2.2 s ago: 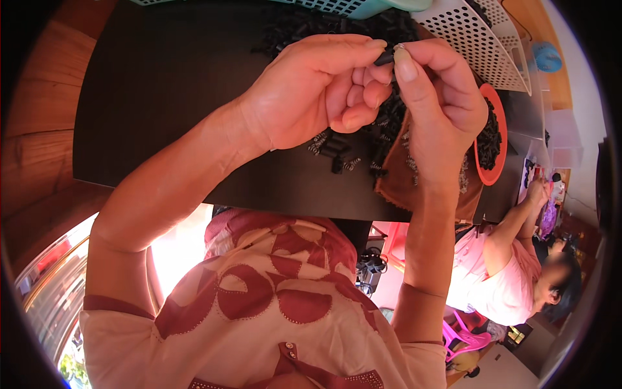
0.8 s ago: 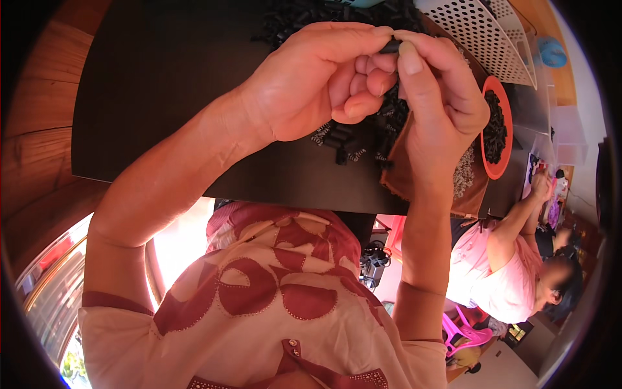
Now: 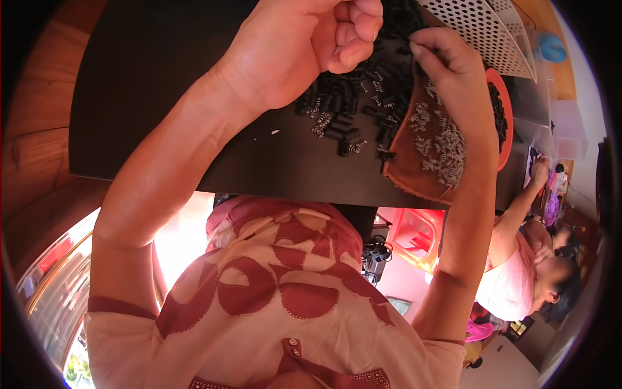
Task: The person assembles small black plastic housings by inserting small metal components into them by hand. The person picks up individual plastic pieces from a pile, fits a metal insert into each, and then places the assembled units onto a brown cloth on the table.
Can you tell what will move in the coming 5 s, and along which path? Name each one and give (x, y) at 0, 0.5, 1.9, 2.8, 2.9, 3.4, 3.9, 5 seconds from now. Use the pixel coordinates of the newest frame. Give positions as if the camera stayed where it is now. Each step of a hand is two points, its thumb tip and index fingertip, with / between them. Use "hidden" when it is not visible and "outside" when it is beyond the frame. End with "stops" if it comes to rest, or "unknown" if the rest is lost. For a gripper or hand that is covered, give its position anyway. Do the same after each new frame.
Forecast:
black plastic housing: hidden (370, 4) (372, 10) (383, 39) (384, 42) (383, 42) (384, 42) (396, 59)
small black plastic piece with spring: hidden hidden hidden (392, 53) (392, 57) (394, 55) (396, 52) (426, 77)
left hand: outside/(377, 6) outside/(368, 14) outside/(364, 27) (376, 14)/(381, 47) (377, 16)/(382, 49) (369, 15)/(378, 49) (370, 13)/(381, 51) (390, 29)/(391, 65)
right hand: (416, 41)/(415, 38) (396, 38)/(394, 30) (398, 43)/(398, 36) (390, 71)/(394, 71) (390, 74)/(392, 69) (391, 70)/(396, 47) (394, 69)/(395, 46) (434, 84)/(441, 70)

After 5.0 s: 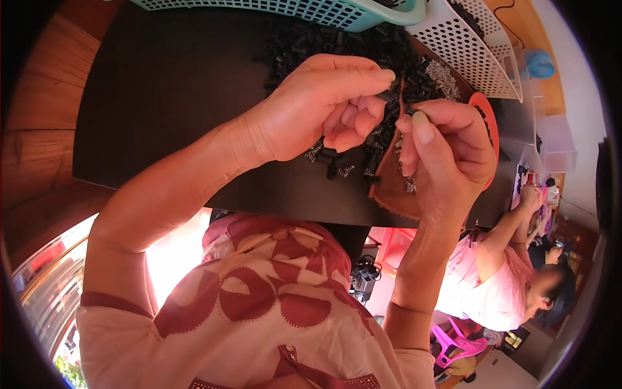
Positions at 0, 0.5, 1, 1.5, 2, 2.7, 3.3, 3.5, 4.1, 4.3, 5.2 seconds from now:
small black plastic piece with spring: (412, 112) (401, 111) (400, 121) (396, 125) (387, 122) (386, 122) (386, 141) (381, 141) (385, 145) (385, 147) (386, 157)
left hand: (383, 69)/(382, 101) (388, 69)/(388, 105) (398, 68)/(369, 113) (402, 77)/(364, 122) (400, 86)/(362, 122) (402, 85)/(374, 123) (398, 101)/(369, 137) (393, 110)/(362, 141) (396, 104)/(375, 139) (398, 107)/(375, 142) (408, 112)/(373, 152)
right hand: (419, 118)/(425, 106) (404, 121)/(414, 114) (396, 130)/(410, 126) (391, 133)/(407, 130) (384, 130)/(398, 130) (374, 132)/(391, 130) (371, 149)/(394, 146) (366, 148)/(387, 145) (374, 151)/(390, 150) (371, 152)/(388, 149) (366, 155)/(389, 128)

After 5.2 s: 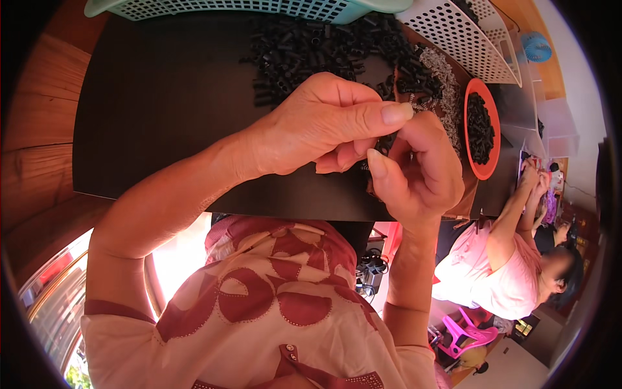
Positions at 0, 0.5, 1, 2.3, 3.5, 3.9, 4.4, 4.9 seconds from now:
small black plastic piece with spring: (384, 147) (409, 156) hidden hidden hidden hidden hidden hidden
left hand: (403, 99)/(371, 142) (370, 52)/(339, 105) (354, 31)/(339, 84) outside/(324, 46) unknown
right hand: (363, 146)/(386, 117) (375, 158)/(410, 148) (492, 113)/(491, 117) (406, 55)/(398, 46) (418, 51)/(407, 36) (385, 63)/(365, 38) (414, 63)/(412, 45) (311, 161)/(319, 96)

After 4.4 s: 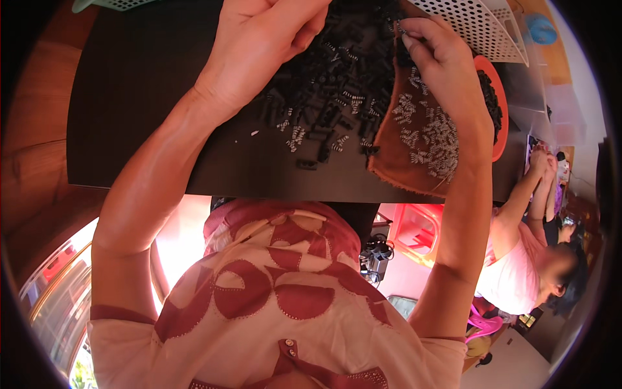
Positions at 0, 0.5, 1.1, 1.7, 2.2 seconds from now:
left hand: outside/(308, 35) outside/(299, 23) outside/(325, 22) (334, 8)/(311, 54) outside/(297, 33)
right hand: (409, 38)/(406, 19) (299, 145)/(300, 77) (417, 114)/(416, 100) (453, 120)/(453, 111) (406, 63)/(401, 51)

